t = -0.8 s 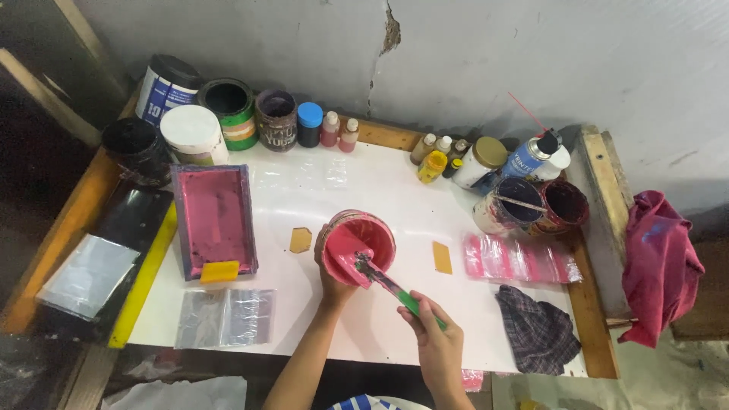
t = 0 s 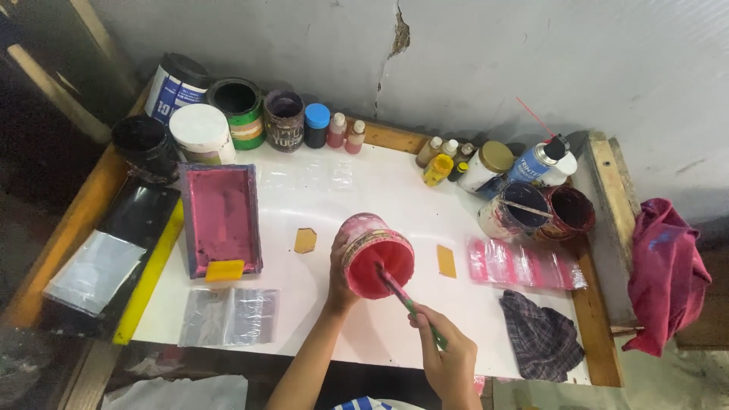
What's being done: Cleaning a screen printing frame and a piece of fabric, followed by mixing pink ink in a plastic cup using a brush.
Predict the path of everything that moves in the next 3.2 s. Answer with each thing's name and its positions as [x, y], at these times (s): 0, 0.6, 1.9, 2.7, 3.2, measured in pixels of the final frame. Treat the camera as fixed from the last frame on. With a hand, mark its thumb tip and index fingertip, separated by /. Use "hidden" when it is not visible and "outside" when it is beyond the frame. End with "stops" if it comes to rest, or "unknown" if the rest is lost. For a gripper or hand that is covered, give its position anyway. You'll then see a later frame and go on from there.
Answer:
plastic cup of pink ink: [375, 256] [384, 260] [392, 226] [398, 155] [398, 150]
green-handled mixing brush: [408, 302] [392, 301] [426, 217] [431, 149] [426, 155]
left hand: [386, 268]/[353, 240] [389, 273]/[364, 251] [412, 252]/[378, 206] [410, 181]/[370, 156] [398, 200]/[374, 175]
right hand: [420, 321]/[415, 305] [395, 325]/[391, 309] [412, 283]/[417, 271] [402, 283]/[404, 274] [413, 280]/[414, 272]

